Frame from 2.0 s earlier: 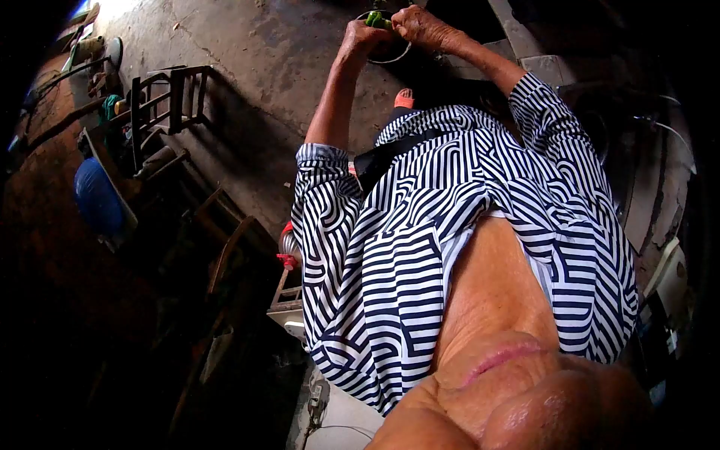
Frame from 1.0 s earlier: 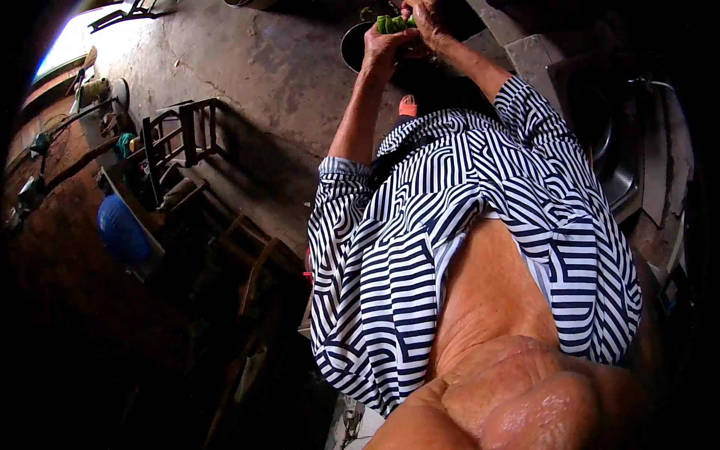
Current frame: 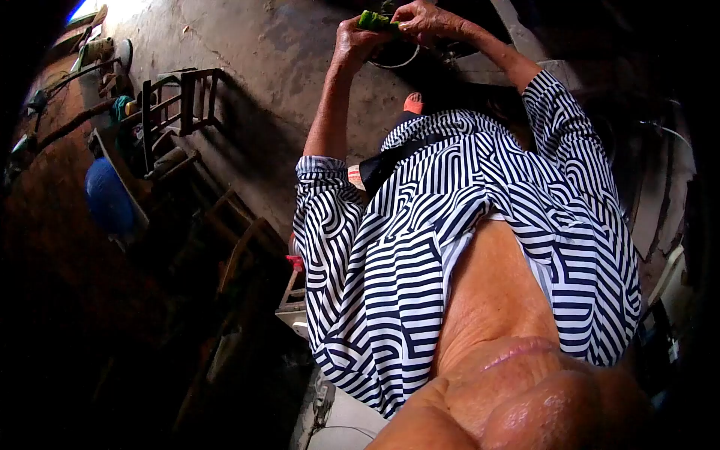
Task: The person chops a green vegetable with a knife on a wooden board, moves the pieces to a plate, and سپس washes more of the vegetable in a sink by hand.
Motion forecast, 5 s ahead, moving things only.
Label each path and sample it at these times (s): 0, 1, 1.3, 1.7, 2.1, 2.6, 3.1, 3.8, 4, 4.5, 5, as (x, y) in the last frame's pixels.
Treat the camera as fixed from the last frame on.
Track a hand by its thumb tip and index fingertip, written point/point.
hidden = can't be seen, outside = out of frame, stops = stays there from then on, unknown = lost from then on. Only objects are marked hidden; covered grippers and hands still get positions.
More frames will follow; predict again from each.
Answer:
bunch of green peppers: (377, 21) (373, 25) (380, 27) (381, 17) (386, 17) (382, 18) (381, 16) (382, 19) (379, 19) (378, 20) (361, 30)
left hand: (392, 34)/(386, 29) (390, 23)/(382, 21) (399, 23)/(389, 20) (391, 17)/(384, 16) (393, 18)/(387, 16) (394, 18)/(387, 17) (389, 23)/(386, 15) (398, 33)/(394, 29) (390, 34)/(387, 33) (391, 35)/(383, 35) (367, 41)/(365, 44)
right hand: (396, 27)/(393, 29) (386, 18)/(388, 12) (393, 18)/(402, 14) (393, 14)/(388, 8) (396, 19)/(397, 12) (401, 21)/(404, 15) (403, 21)/(397, 19) (404, 31)/(404, 27) (404, 32)/(399, 26) (395, 31)/(395, 27) (388, 18)/(388, 12)

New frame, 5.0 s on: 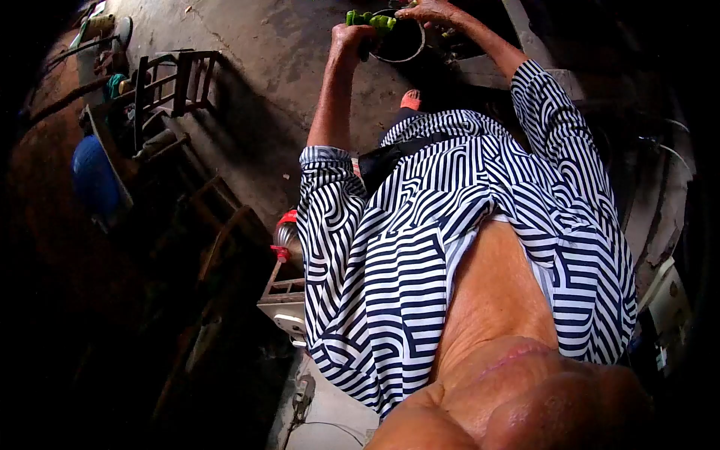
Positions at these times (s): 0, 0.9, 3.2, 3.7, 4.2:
bunch of green peppers: (370, 20) (344, 29) hidden hidden hidden
left hand: (374, 32)/(372, 35) (351, 27)/(349, 28) unknown

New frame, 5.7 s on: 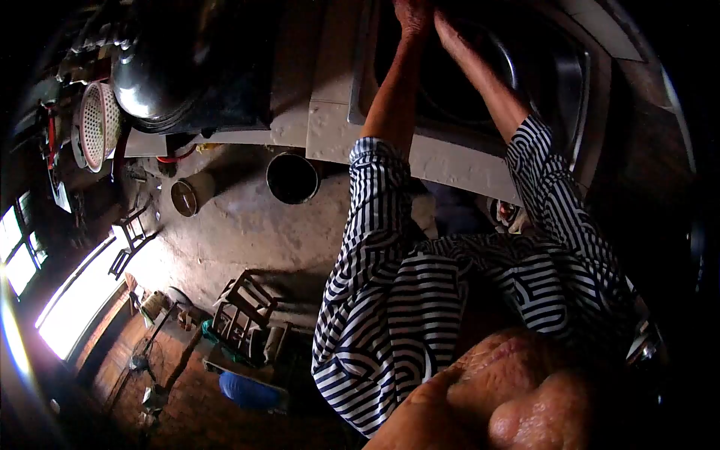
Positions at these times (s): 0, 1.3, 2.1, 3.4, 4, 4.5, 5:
bunch of green peppers: hidden hidden (414, 10) (269, 225) (243, 347) (148, 358) (123, 309)
left hand: (436, 24)/(432, 21) (436, 20)/(433, 17) (431, 24)/(429, 21) (265, 227)/(267, 219) (238, 346)/(235, 343) (146, 357)/(143, 354) (120, 306)/(120, 305)
right hand: (427, 13)/outside (428, 9)/outside (432, 12)/outside outside (166, 200)/(161, 187) (95, 265)/(98, 253) (69, 282)/(70, 272)

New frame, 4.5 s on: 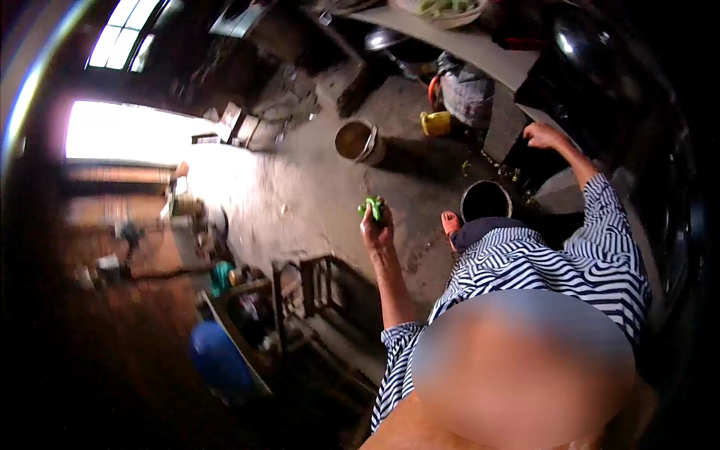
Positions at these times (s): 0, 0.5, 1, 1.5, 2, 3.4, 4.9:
bunch of green peppers: (372, 208) (331, 154) (301, 107) (297, 105) (283, 92) (281, 82) hidden
left hand: (365, 206)/(370, 200) (329, 148)/(334, 148) (298, 99)/(305, 98) (293, 98)/(298, 98) (280, 87)/(286, 87) (280, 77)/(286, 78) (348, 1)/outside
right hand: (528, 139)/(522, 136) (431, 86)/(426, 83) (424, 76)/(421, 76) outside outside unknown

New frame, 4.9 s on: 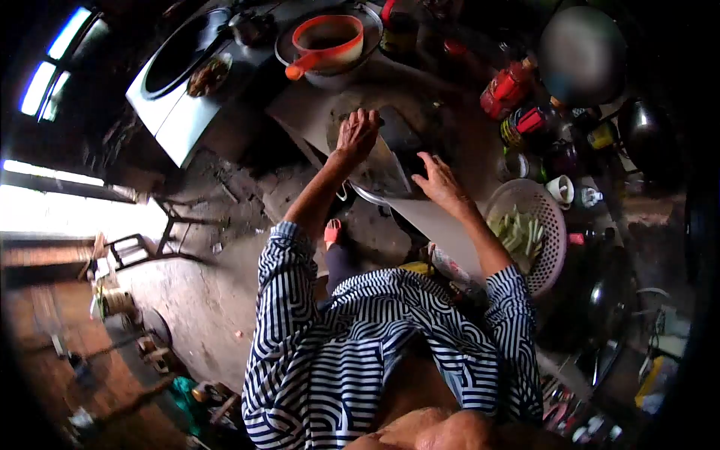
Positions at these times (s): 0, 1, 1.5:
metal cleaver: (397, 132) (364, 54) (360, 62)
left hand: (375, 126)/(372, 118) (375, 146)/(364, 117) (376, 136)/(381, 125)
right hand: (414, 175)/(420, 153) (409, 142)/(416, 137) (402, 153)/(410, 146)

